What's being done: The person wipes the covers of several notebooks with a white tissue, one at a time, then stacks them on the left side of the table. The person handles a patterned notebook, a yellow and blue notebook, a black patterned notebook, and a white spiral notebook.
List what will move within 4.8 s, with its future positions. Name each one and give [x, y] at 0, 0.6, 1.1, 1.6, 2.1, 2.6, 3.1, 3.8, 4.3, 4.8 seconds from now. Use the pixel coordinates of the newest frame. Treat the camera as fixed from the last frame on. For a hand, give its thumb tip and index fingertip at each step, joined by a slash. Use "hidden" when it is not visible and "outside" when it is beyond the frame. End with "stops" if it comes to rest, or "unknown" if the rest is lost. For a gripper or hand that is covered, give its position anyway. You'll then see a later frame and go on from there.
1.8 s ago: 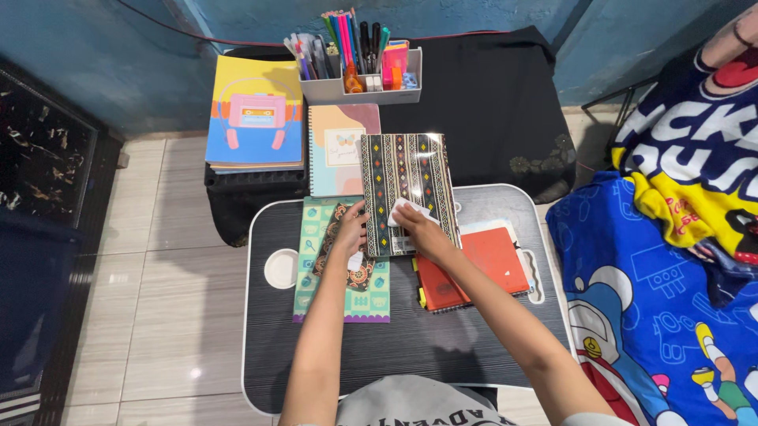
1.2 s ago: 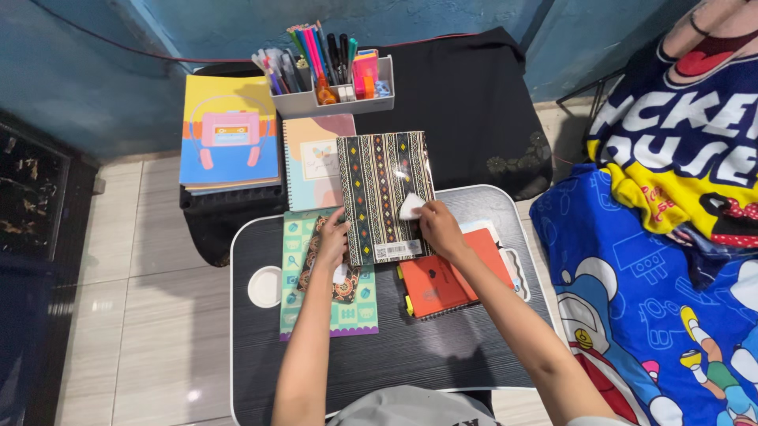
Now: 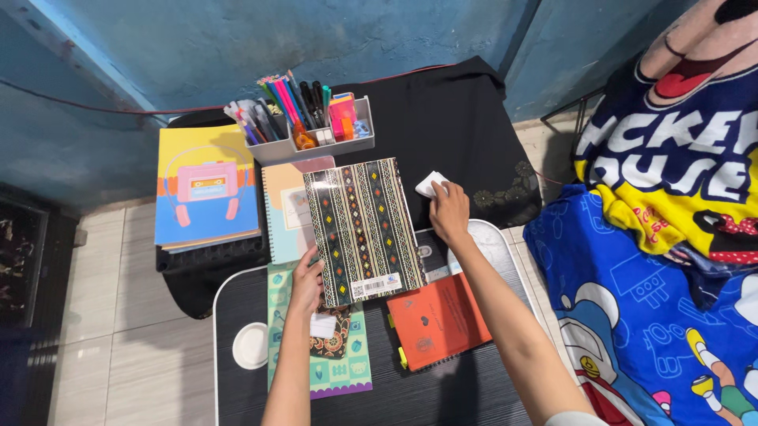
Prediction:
striped tribal-patterned notebook: [364, 231] [351, 228] [343, 234] [334, 217] [346, 201] [357, 230] [361, 247] stops
white tissue: [431, 185] [430, 207] [430, 207] [430, 207] [430, 207] [430, 207] [430, 207] [417, 189] [420, 184] [336, 261]
left hand: [323, 262]/[319, 245] [322, 267]/[315, 250] [334, 269]/[322, 259] [333, 270]/[335, 251] [339, 249]/[339, 236] [325, 261]/[310, 246] [329, 274]/[323, 263] [320, 271]/[322, 263] [319, 272]/[321, 263] [317, 268]/[322, 255]
right hand: [434, 199]/[433, 183] [363, 267]/[364, 241] [353, 295]/[348, 268] [375, 251]/[355, 226] [403, 229]/[392, 206] [409, 250]/[407, 238] [410, 261]/[406, 252] [426, 197]/[428, 177] [437, 193]/[426, 181] [369, 261]/[349, 253]

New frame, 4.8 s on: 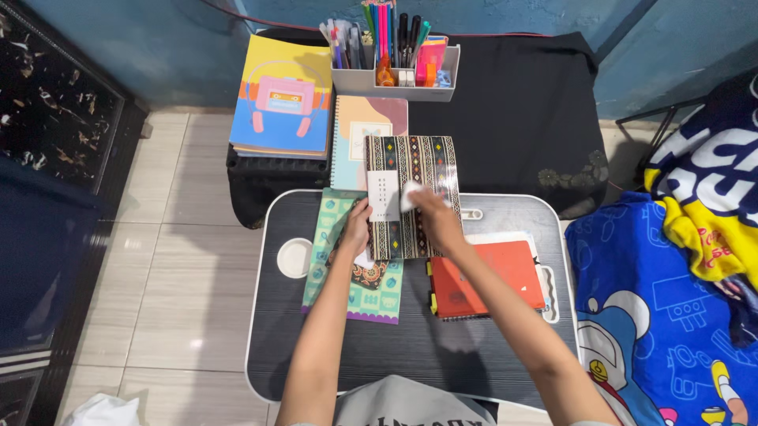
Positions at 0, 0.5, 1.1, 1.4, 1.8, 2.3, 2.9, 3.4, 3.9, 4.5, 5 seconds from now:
white tissue: [411, 194] [391, 240] [413, 216] [411, 229] [428, 200] [428, 200] [422, 187] [423, 164] [435, 151] [422, 159] [394, 164]
right hand: [428, 210]/[411, 196] [398, 255]/[378, 237] [429, 235]/[406, 215] [426, 248]/[405, 229] [443, 222]/[425, 199] [446, 223]/[426, 202] [436, 208]/[418, 188] [435, 187]/[417, 166] [444, 170]/[431, 151] [431, 181]/[417, 161] [405, 183]/[388, 165]

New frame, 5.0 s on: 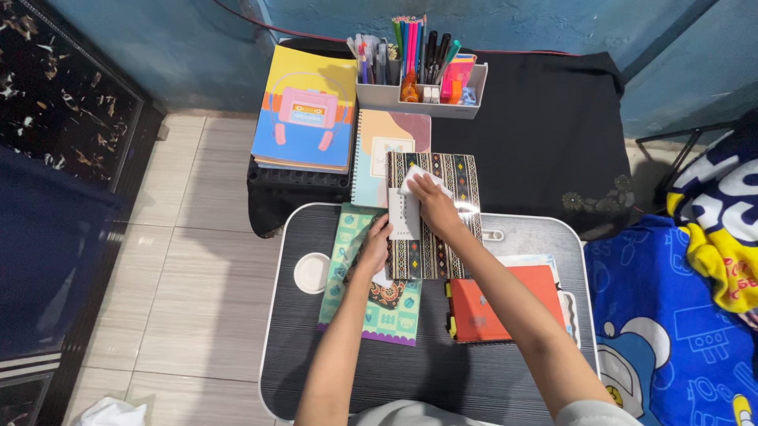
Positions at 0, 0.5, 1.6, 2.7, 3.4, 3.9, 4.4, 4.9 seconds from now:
striped tribal-patterned notebook: [434, 214] [435, 214] [435, 216] [433, 218] [432, 219] [434, 214] [429, 211] [334, 172]
white tissue: [420, 180] [406, 169] [428, 234] [526, 169] [529, 181] stops
left hand: [392, 224]/[396, 213] [393, 224]/[396, 214] [391, 224]/[395, 212] [389, 222]/[395, 215] [387, 224]/[391, 214] [391, 228]/[391, 216] [382, 226]/[380, 212] [285, 193]/[284, 178]
right hand: [428, 199]/[411, 180] [416, 189]/[396, 169] [436, 256]/[417, 236] [537, 184]/[531, 171] [513, 207]/[520, 184] [476, 238]/[480, 219] [472, 239]/[476, 218] [386, 201]/[386, 178]

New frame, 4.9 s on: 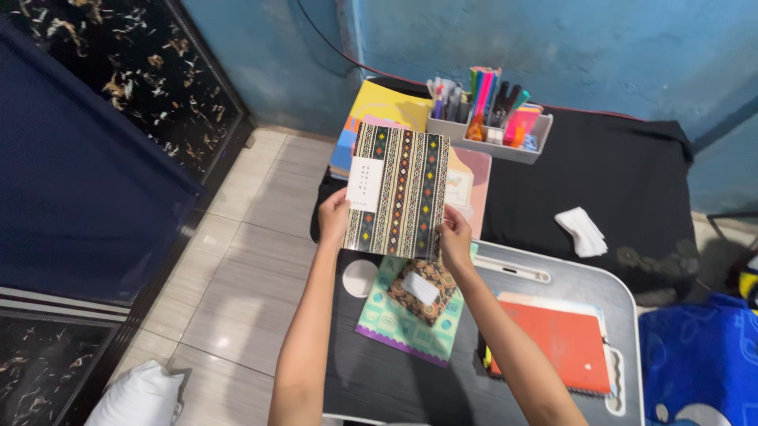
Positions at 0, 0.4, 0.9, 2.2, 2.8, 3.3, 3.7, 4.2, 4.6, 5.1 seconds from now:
striped tribal-patterned notebook: [397, 191] [377, 160] [383, 151] [386, 132] stops
left hand: [350, 201]/[351, 188] [331, 164]/[331, 155] [337, 150]/[338, 142] [371, 160]/[370, 141] [392, 178]/[391, 152] [446, 239]/[447, 217] [466, 276]/[469, 256] [523, 298]/[525, 286] [544, 304]/[538, 294] [539, 308]/[529, 305]
right hand: [439, 226]/[443, 205] [412, 191]/[418, 174] [412, 182]/[420, 169] [384, 179]/[398, 159] [411, 180]/[408, 164] [477, 239]/[472, 229] [503, 282]/[499, 271] [580, 317]/[592, 308] [565, 331]/[588, 313] [566, 331]/[590, 321]

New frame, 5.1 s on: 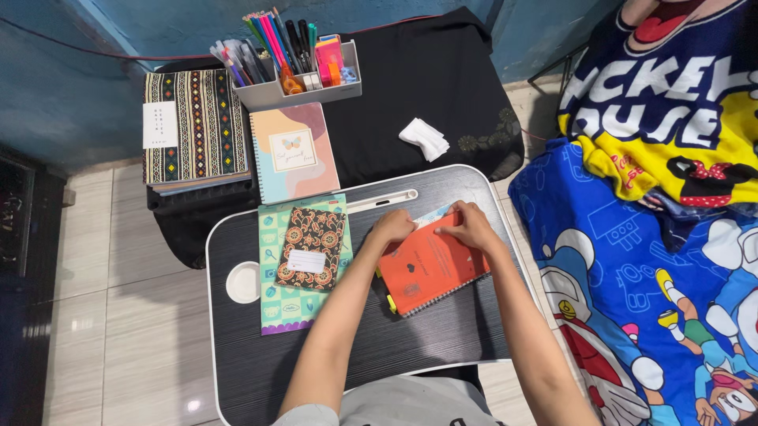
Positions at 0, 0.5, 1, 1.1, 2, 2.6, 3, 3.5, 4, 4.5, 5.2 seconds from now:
white tissue: [424, 138] [424, 138] [424, 138] [424, 138] [424, 138] [424, 138] [424, 138] [424, 138] [409, 137] [409, 132] [362, 232]
white spiral notebook with blue leaves: [431, 219] [393, 207] [336, 207] [337, 211] [359, 241] [367, 190] [359, 177] [370, 198] [384, 201] [383, 207] [383, 209]
red-orange spiral notebook: [434, 264] [417, 260] [416, 268] [416, 268] [409, 269] stops
left hand: [415, 226]/[409, 228] [373, 189]/[374, 179] [304, 187]/[305, 177] [304, 191]/[306, 182] [333, 212]/[339, 206] [282, 187]/[320, 188] [339, 201]/[318, 180] [340, 210]/[325, 184] [355, 206]/[341, 184] [353, 208]/[341, 188] [343, 208]/[341, 193]
right hand: [437, 234]/[451, 215] [439, 220]/[438, 223] [425, 227]/[431, 226] [424, 228]/[431, 225] [385, 202]/[383, 193] [412, 185]/[409, 174] [398, 201]/[401, 186] [426, 171]/[427, 165] [416, 145]/[411, 130] [422, 140]/[414, 126] [376, 252]/[361, 233]

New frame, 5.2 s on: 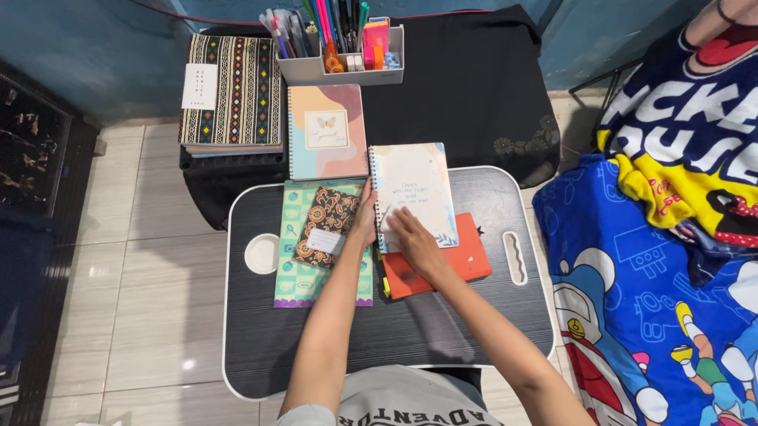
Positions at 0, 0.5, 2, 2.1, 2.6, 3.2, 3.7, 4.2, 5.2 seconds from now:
white tissue: [390, 218] [402, 234] [427, 196] [425, 187] [424, 196] [421, 182] [416, 165] [431, 159] [387, 160]
right hand: [402, 239]/[390, 219] [421, 251]/[403, 229] [438, 212]/[427, 192] [433, 204]/[424, 184] [434, 212]/[423, 193] [432, 202]/[419, 181] [425, 183]/[413, 160] [437, 182]/[424, 160] [403, 185]/[382, 163]

